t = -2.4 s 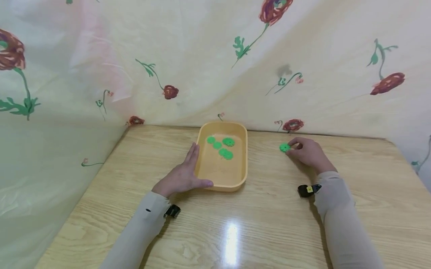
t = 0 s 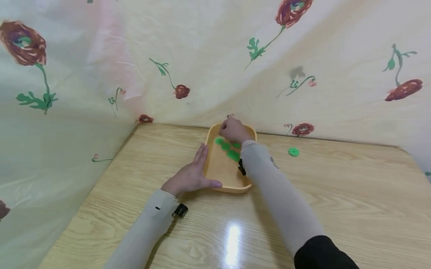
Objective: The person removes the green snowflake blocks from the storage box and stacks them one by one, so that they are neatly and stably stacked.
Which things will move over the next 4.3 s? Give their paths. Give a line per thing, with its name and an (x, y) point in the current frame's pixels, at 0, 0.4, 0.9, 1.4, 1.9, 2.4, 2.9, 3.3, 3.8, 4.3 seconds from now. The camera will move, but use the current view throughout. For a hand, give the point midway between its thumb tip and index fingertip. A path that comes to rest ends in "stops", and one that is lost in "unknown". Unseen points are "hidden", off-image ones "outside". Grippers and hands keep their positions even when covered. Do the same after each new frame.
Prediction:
green snowflake block: (219, 140) (217, 140) (214, 136) (223, 121) (230, 113) (241, 121) (253, 130) (256, 134) (257, 134) (268, 135)
right hand: (227, 134) (226, 143) (224, 137) (231, 122) (238, 112) (250, 121) (262, 131) (264, 136) (265, 135) (277, 136)

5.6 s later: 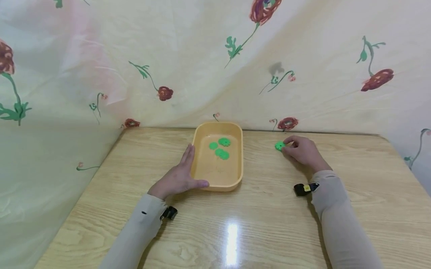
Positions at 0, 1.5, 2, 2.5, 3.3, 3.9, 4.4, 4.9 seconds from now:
right hand: (290, 146) (289, 146) (289, 146) (289, 147) (285, 136) (256, 119) (224, 115) (215, 124)

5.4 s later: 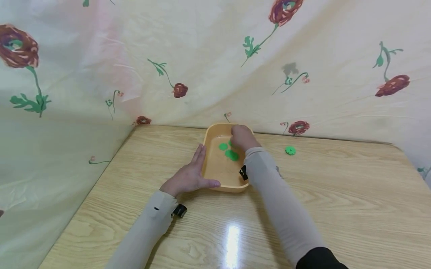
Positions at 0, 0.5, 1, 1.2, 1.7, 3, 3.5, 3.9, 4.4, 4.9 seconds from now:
green snowflake block: hidden hidden hidden hidden (225, 141) (223, 134) (219, 128) (226, 107) (248, 126) (260, 134)
right hand: (243, 139) (239, 144) (241, 142) (236, 148) (236, 139) (230, 136) (228, 130) (235, 110) (257, 127) (269, 135)

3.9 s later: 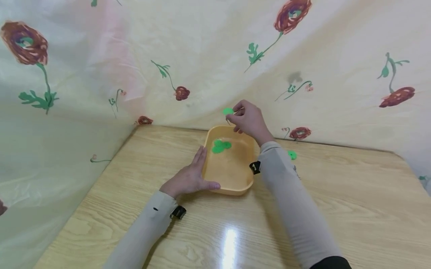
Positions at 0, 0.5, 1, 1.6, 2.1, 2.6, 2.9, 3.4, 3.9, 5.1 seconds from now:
green snowflake block: (228, 111) (249, 131) (262, 138) (292, 140) (293, 151) (292, 153) (292, 153) (292, 151) (292, 151) (289, 152)
right hand: (237, 115) (258, 133) (270, 141) (299, 144) (302, 154) (302, 156) (302, 156) (302, 155) (301, 155) (284, 132)

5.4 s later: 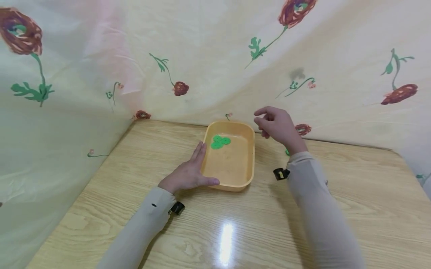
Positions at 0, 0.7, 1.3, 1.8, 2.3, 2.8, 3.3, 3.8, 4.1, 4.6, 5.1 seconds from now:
green snowflake block: hidden hidden (225, 139) (224, 134) (225, 131) (225, 126) (228, 112) (244, 125) (251, 133) (255, 143) (273, 138)
right hand: (261, 117) (229, 127) (234, 140) (233, 136) (232, 132) (232, 128) (236, 115) (254, 127) (259, 136) (264, 144) (282, 141)

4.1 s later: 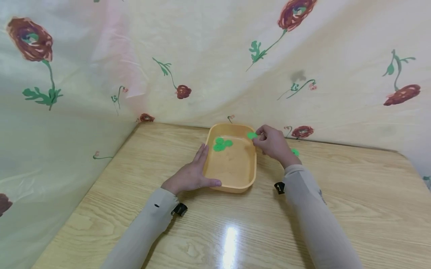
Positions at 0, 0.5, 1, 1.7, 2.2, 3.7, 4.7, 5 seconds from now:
green snowflake block: (253, 135) (256, 144) (275, 140) (298, 142) (295, 145) (293, 148) stops
right hand: (261, 138) (265, 146) (284, 143) (306, 144) (305, 148) (304, 150) (289, 126) (271, 120)

